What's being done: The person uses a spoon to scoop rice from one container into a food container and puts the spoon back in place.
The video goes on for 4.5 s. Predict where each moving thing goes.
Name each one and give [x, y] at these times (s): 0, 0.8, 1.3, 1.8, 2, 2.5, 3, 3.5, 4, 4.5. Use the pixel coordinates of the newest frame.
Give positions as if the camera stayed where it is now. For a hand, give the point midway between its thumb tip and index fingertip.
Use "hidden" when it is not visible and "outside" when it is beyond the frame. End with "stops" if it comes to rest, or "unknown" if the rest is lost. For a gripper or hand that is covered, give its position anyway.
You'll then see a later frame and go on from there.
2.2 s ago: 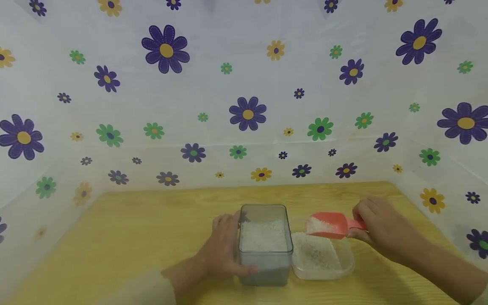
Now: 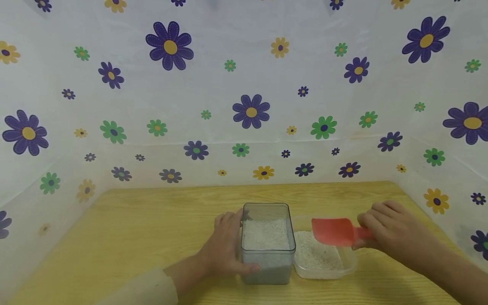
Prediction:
pink plastic scoop: [338, 232] [301, 216] [281, 230] [275, 242] [275, 241] [273, 242] [271, 243] [273, 242] [275, 241] [276, 239]
right hand: [343, 232] [306, 206] [271, 208] [262, 223] [263, 223] [263, 224] [264, 222] [269, 219] [269, 214] [277, 213]

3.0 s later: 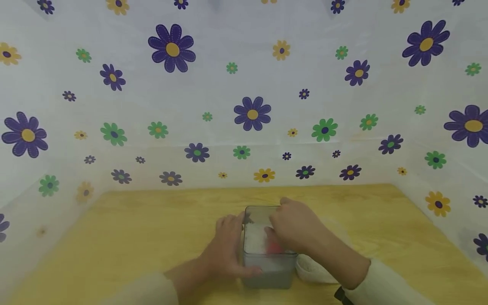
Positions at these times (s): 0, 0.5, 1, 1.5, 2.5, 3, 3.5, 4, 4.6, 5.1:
pink plastic scoop: [273, 246] [275, 245] [277, 243] [278, 241] [277, 234] [279, 233] [297, 216] [342, 224] [363, 226] [364, 224]
right hand: [266, 224] [270, 221] [271, 217] [279, 216] [293, 227] [296, 225] [309, 208] [348, 215] [374, 218] [375, 216]

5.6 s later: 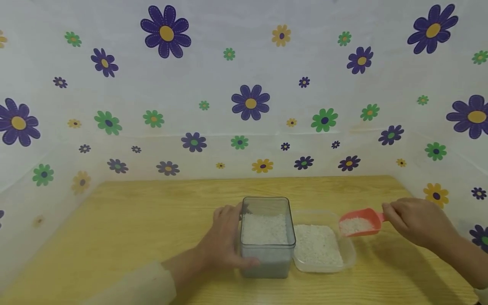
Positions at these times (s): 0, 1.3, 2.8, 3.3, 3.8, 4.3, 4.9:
pink plastic scoop: [364, 222] [367, 228] [295, 205] [262, 227] [262, 227] [266, 227] [277, 215]
right hand: [375, 212] [380, 212] [318, 189] [270, 210] [277, 208] [287, 211] [301, 205]

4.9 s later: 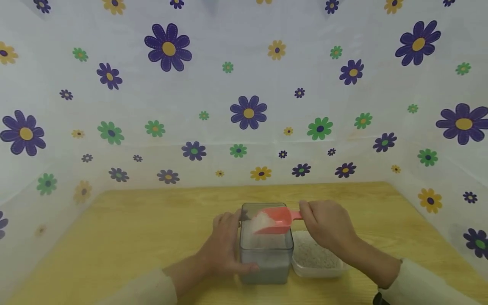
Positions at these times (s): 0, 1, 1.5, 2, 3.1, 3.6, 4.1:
pink plastic scoop: [275, 220] [320, 223] [311, 233] [319, 248] [316, 205] [270, 222] [266, 235]
right hand: [298, 210] [339, 213] [327, 219] [327, 227] [335, 189] [272, 202] [264, 214]

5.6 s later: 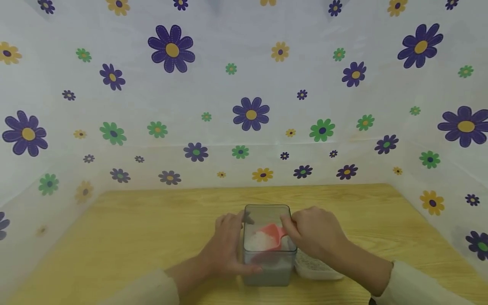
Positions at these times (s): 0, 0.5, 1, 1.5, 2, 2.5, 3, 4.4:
pink plastic scoop: [268, 237] [274, 234] [278, 222] [319, 206] [331, 233] [329, 252] [343, 250] [331, 231]
right hand: [282, 222] [293, 222] [300, 210] [337, 200] [337, 223] [335, 234] [346, 231] [329, 214]

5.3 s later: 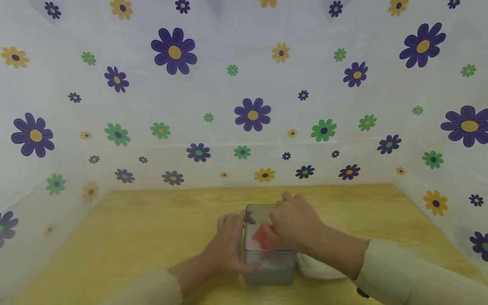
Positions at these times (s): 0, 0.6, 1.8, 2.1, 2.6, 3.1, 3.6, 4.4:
pink plastic scoop: [265, 237] [264, 241] [268, 238] [269, 238] [269, 236] [273, 233] [288, 209] [333, 221]
right hand: [267, 219] [264, 225] [270, 221] [271, 222] [276, 219] [284, 218] [303, 198] [342, 215]

